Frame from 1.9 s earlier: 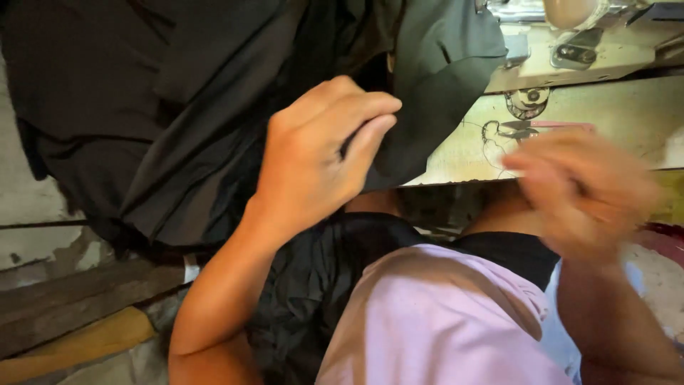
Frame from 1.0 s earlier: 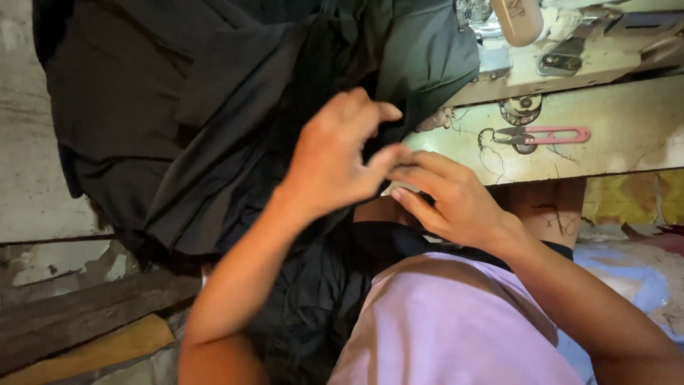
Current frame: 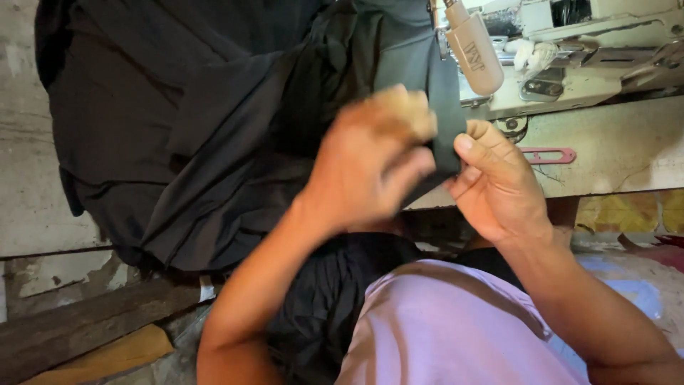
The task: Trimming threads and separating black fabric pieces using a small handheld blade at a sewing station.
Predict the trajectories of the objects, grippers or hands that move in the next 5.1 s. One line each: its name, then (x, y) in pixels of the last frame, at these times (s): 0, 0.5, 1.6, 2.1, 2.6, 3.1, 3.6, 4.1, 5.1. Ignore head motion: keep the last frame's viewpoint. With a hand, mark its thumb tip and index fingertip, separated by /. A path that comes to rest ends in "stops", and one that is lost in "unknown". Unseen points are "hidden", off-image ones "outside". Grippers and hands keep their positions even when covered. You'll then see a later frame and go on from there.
black fabric garment: (385, 91) (401, 126) (398, 127) (391, 102) (367, 136) (356, 155) (384, 151) (386, 137) (370, 142)
left hand: (429, 151)/(425, 134) (391, 110)/(428, 97) (412, 129)/(442, 107) (396, 135)/(417, 124) (377, 286)/(358, 290) (460, 308)/(430, 301) (397, 116)/(404, 84) (405, 109)/(413, 65) (399, 80)/(421, 63)
right hand: (462, 142)/(460, 137) (468, 147)/(475, 134) (473, 173)/(452, 137) (461, 147)/(449, 124) (453, 130)/(441, 119) (433, 194)/(430, 199) (472, 182)/(456, 161) (454, 178)/(466, 199) (430, 157)/(425, 160)

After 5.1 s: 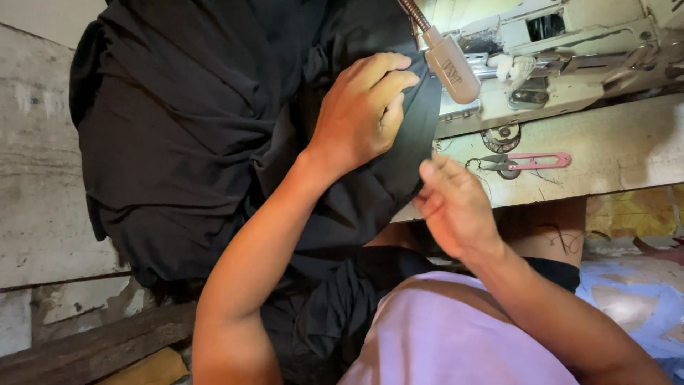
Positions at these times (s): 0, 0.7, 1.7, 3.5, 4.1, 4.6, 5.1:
black fabric garment: (369, 155) (374, 131) (382, 141) (353, 104) (378, 121) (370, 124) (386, 122)
left hand: (391, 97)/(410, 81) (385, 226)/(376, 230) (350, 144)/(340, 149) (229, 66)/(234, 66) (366, 157)/(388, 138) (359, 239)/(357, 229) (400, 134)/(405, 133)
right hand: (426, 165)/(422, 169) (460, 163)/(450, 145) (447, 163)/(428, 154) unknown

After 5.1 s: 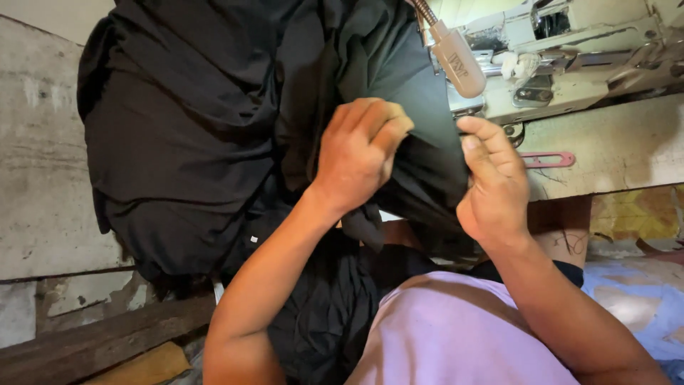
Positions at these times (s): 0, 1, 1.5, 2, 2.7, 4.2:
black fabric garment: (390, 118) (397, 124) (379, 132) (363, 110) (359, 116) (377, 110)
left hand: (404, 129)/(409, 128) (405, 95)/(421, 92) (363, 153)/(366, 96) (316, 102)/(342, 65) (318, 96)/(326, 75) (398, 121)/(397, 121)
right hand: (466, 141)/(458, 125) (458, 139)/(447, 145) (455, 132)/(486, 158) (435, 160)/(434, 149) (394, 174)/(389, 164) (438, 155)/(435, 151)

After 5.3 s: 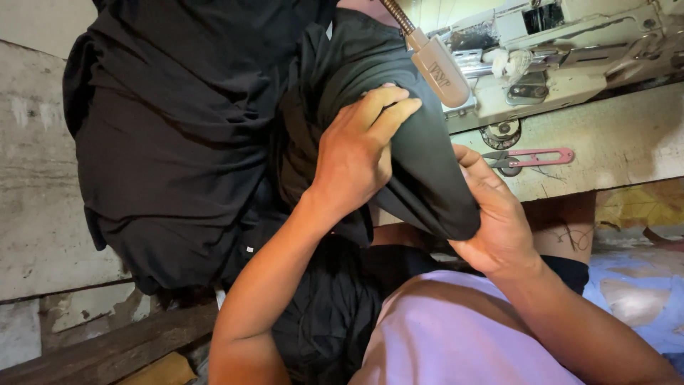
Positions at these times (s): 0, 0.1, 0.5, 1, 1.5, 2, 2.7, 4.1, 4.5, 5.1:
black fabric garment: (379, 123) (380, 122) (378, 119) (377, 121) (380, 126) (378, 124) (372, 121) (357, 115) (354, 164) (362, 149)
left hand: (373, 139)/(415, 103) (384, 137)/(420, 101) (400, 137)/(429, 103) (412, 124)/(419, 116) (408, 125)/(414, 113) (420, 121)/(420, 113) (427, 132)/(442, 106) (317, 175)/(304, 125) (273, 215)/(286, 178) (331, 142)/(328, 60)
right hand: (462, 169)/(449, 153) (465, 170)/(447, 151) (467, 176)/(445, 161) (474, 169)/(461, 150) (478, 161)/(467, 127) (465, 165)/(435, 130) (465, 187)/(448, 171) (451, 131)/(443, 120) (418, 200)/(401, 183) (416, 187)/(426, 205)

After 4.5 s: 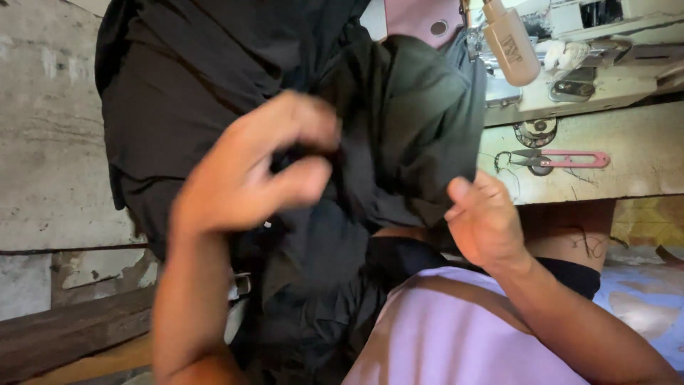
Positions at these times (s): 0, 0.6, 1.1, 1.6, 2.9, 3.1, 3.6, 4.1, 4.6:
black fabric garment: (390, 144) (399, 130) (405, 112) (404, 116) (409, 122) (407, 122) (406, 118) stops
left hand: (323, 180)/(332, 146) (367, 121)/(381, 32) (440, 128)/(451, 102) (433, 124)/(450, 102) (447, 108)/(451, 103) (454, 114)/(459, 102) (452, 123)/(471, 104) (451, 111)/(451, 107) (460, 106)/(465, 101)
right hand: (453, 186)/(436, 168) (448, 176)/(456, 194) (498, 138)/(478, 140) (495, 169)/(494, 194) (505, 182)/(493, 166) (503, 183)/(483, 165) (498, 173)/(499, 201) (504, 127)/(493, 122) (489, 135)/(475, 115)

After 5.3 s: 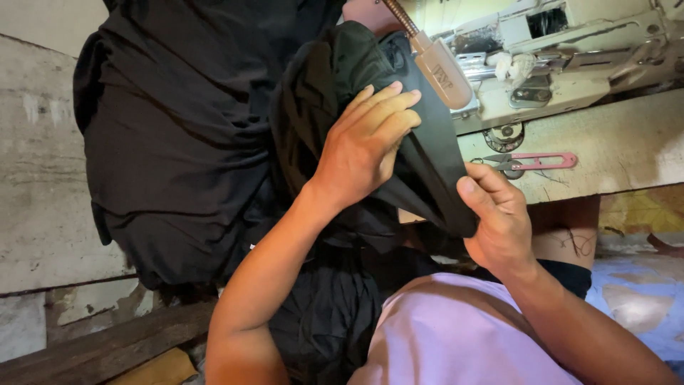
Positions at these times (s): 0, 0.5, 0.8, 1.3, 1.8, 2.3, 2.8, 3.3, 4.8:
black fabric garment: (369, 134) (372, 121) (368, 121) (366, 119) (355, 135) (363, 123) (371, 132) (367, 135) (351, 124)
left hand: (412, 125)/(415, 120) (382, 77)/(392, 77) (366, 67)/(386, 69) (339, 53)/(334, 8) (336, 128)/(348, 111) (371, 175)/(382, 174) (385, 108)/(378, 102) (381, 116)/(397, 115) (371, 165)/(360, 154)
right hand: (467, 180)/(453, 165) (440, 162)/(436, 156) (451, 164)/(458, 186) (443, 155)/(440, 158) (436, 166)/(442, 170) (445, 168)/(441, 160) (449, 177)/(453, 175) (459, 174)/(454, 179) (472, 156)/(454, 132)

